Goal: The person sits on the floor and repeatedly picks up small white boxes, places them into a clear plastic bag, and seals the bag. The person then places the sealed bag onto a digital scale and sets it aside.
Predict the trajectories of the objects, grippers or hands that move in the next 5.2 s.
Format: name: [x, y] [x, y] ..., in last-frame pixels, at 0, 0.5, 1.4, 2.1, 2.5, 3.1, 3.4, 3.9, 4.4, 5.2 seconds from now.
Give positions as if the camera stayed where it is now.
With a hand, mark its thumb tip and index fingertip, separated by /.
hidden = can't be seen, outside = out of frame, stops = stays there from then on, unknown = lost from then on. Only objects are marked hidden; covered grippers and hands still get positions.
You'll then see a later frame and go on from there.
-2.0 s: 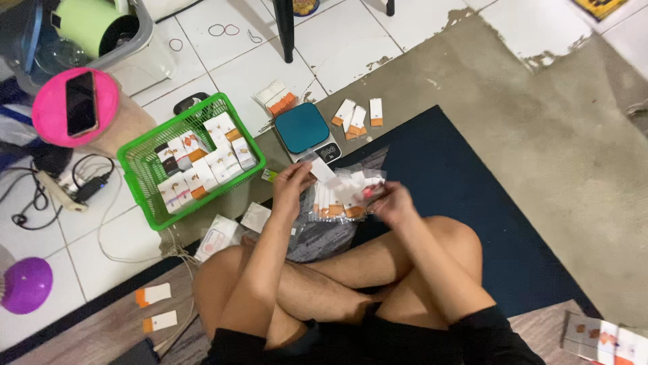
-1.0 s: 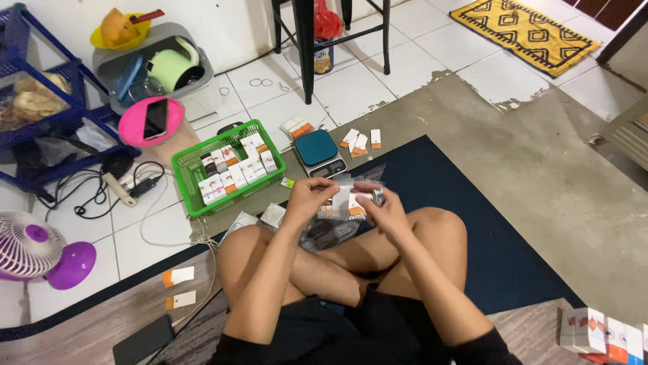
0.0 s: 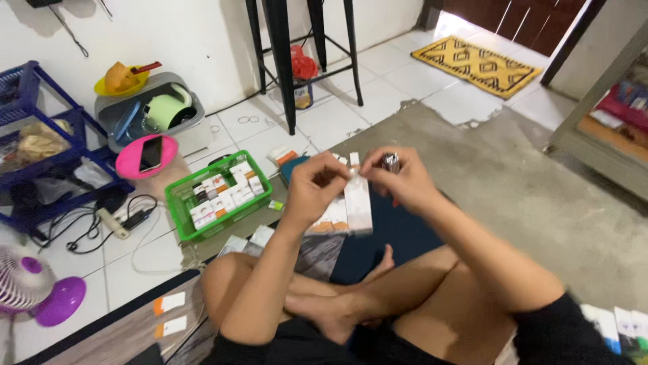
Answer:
small pink and metal stapler: [391, 165] [365, 161] [359, 172] [364, 165] [362, 165] [364, 172] [378, 168] [397, 178] [403, 175] [386, 192]
white and orange card in clear plastic bag: [357, 201] [339, 185] [334, 182] [337, 176] [340, 175] [345, 184] [349, 192] [338, 194] [365, 159] [365, 159]
left hand: [350, 176]/[352, 175] [325, 168]/[318, 150] [335, 179]/[333, 179] [342, 184]/[340, 181] [345, 178]/[345, 175] [352, 186]/[349, 183] [353, 205]/[345, 203] [333, 201]/[334, 195] [360, 192]/[353, 196] [357, 199]/[348, 199]
right hand: [360, 172]/[364, 170] [338, 170]/[343, 156] [342, 169]/[341, 171] [374, 153]/[365, 168] [371, 151]/[364, 169] [370, 153]/[368, 172] [387, 151]/[380, 166] [404, 164]/[400, 172] [410, 163]/[404, 168] [378, 197]/[382, 197]

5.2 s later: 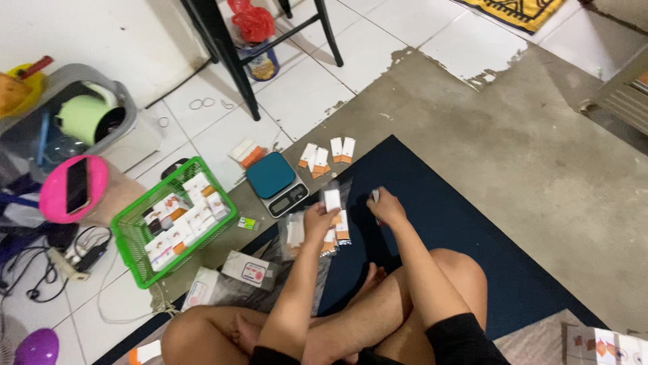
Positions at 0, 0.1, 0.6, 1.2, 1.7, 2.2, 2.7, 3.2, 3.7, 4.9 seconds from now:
small pink and metal stapler: [376, 197] [369, 208] hidden hidden [366, 249] [366, 249] hidden hidden hidden hidden
white and orange card in clear plastic bag: [332, 202] [318, 196] [294, 208] [289, 212] [285, 246] [285, 224] [293, 231] [296, 227] [304, 219] [303, 223]
left hand: [341, 209]/[331, 206] [328, 203]/[321, 203] [308, 213]/[299, 207] [275, 214]/[277, 210] [281, 230]/[287, 222] [296, 227]/[297, 236] [313, 253]/[305, 223] [303, 241]/[287, 211] [280, 227]/[274, 223] [270, 225]/[268, 224]
right hand: [367, 202]/[373, 198] [363, 213]/[371, 206] [305, 220]/[303, 213] [302, 220]/[293, 215] [304, 230]/[301, 228] [309, 221]/[308, 214] [306, 230]/[302, 222] [314, 221]/[312, 218] [325, 209]/[324, 205] [311, 242]/[316, 201]

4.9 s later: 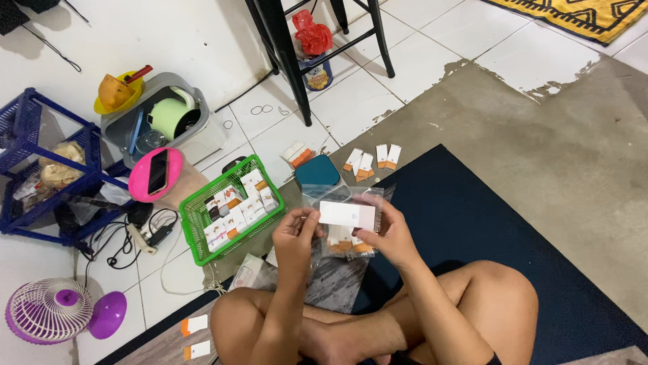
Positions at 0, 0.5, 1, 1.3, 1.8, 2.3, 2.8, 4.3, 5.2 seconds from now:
white and orange card in clear plastic bag: [346, 214] [346, 215] [344, 218] [342, 220] [341, 223] [343, 228] [343, 228] [341, 206] [337, 196]
left hand: [316, 213]/[315, 212] [327, 221]/[323, 214] [322, 219]/[319, 223] [322, 222]/[322, 220] [320, 221]/[320, 221] [334, 227]/[332, 220] [329, 223]/[325, 218] [340, 206]/[336, 211] [318, 191]/[319, 186]
right hand: [353, 232]/[360, 196] [360, 208]/[359, 204] [359, 212]/[358, 208] [357, 214]/[355, 211] [353, 218]/[353, 212] [351, 224]/[350, 220] [364, 225]/[351, 215] [353, 216]/[349, 209] [350, 218]/[346, 207]

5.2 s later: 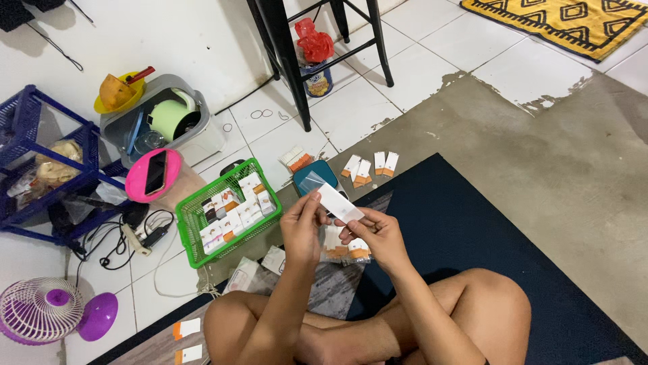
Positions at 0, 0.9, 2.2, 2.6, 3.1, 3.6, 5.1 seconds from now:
white and orange card in clear plastic bag: [337, 202] [356, 233] [358, 230] [360, 228] [366, 237] [355, 228] [340, 235]
left hand: [318, 196]/[320, 191] [354, 221]/[352, 216] [363, 223]/[361, 220] [357, 219]/[360, 219] [369, 226]/[368, 224] [355, 220]/[352, 218] [349, 226]/[350, 228]
right hand: [350, 223]/[345, 213] [359, 217]/[359, 209] [364, 214]/[370, 205] [361, 215]/[369, 203] [369, 213]/[367, 215] [364, 212]/[363, 213] [393, 191]/[386, 205]

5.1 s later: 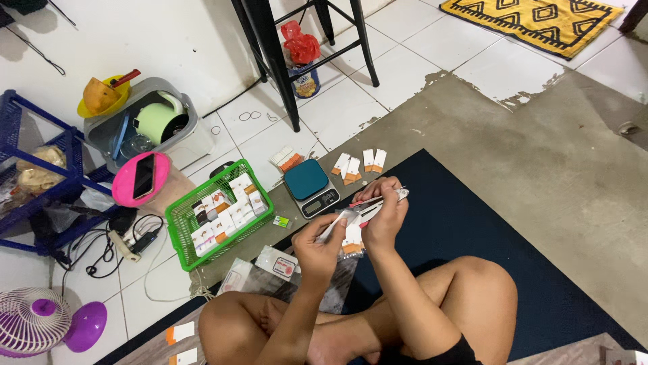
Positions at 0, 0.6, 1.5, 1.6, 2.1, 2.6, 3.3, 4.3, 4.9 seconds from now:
small pink and metal stapler: [377, 206] [376, 207] [381, 213] [384, 213] [434, 187] [431, 188] [405, 203] [395, 246] [395, 246]
white and orange card in clear plastic bag: [335, 225] [340, 228] [359, 231] [366, 229] [360, 200] [374, 173] stops
white and orange card in clear plastic bag: hidden hidden hidden hidden [371, 224] [371, 224] [359, 220] [318, 192] [323, 199]
left hand: [344, 217]/[345, 218] [350, 218]/[353, 215] [364, 232]/[360, 233] [365, 236]/[362, 235] [357, 206]/[357, 198] [361, 177]/[351, 176] [369, 232]/[365, 227] [337, 188]/[328, 183] [324, 212]/[317, 187]
right hand: [384, 181]/[378, 196] [386, 181]/[375, 201] [393, 185]/[386, 207] [397, 185]/[389, 207] [449, 164]/[437, 176] [442, 167]/[432, 178] [391, 196]/[397, 202] [336, 197]/[334, 192] [338, 206]/[331, 203]

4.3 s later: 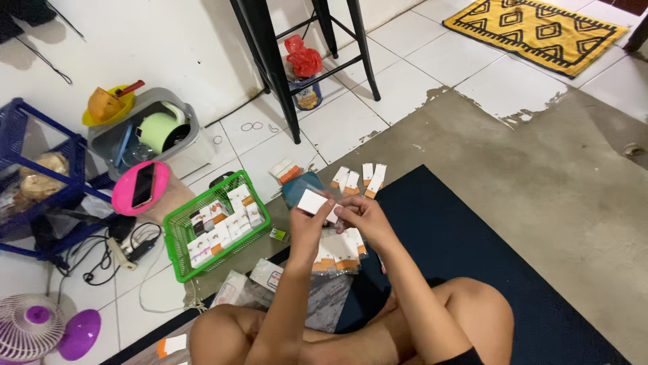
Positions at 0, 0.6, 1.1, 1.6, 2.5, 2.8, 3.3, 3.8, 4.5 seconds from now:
white and orange card in clear plastic bag: [317, 205] [322, 212] [325, 206] [323, 205] [337, 217] [341, 220] [338, 216] [337, 213] [337, 220]
left hand: [336, 201]/[327, 195] [323, 224]/[317, 199] [307, 205]/[299, 199] [298, 200]/[293, 194] [328, 227]/[317, 199] [328, 222]/[324, 206] [316, 214]/[317, 211] [314, 214]/[317, 212] [326, 216]/[324, 213]
right hand: [335, 209]/[333, 204] [337, 219]/[330, 215] [343, 215]/[339, 204] [342, 217]/[337, 203] [345, 217]/[341, 212] [345, 216]/[341, 212] [347, 214]/[345, 206] [350, 212]/[347, 207] [347, 213]/[347, 211]

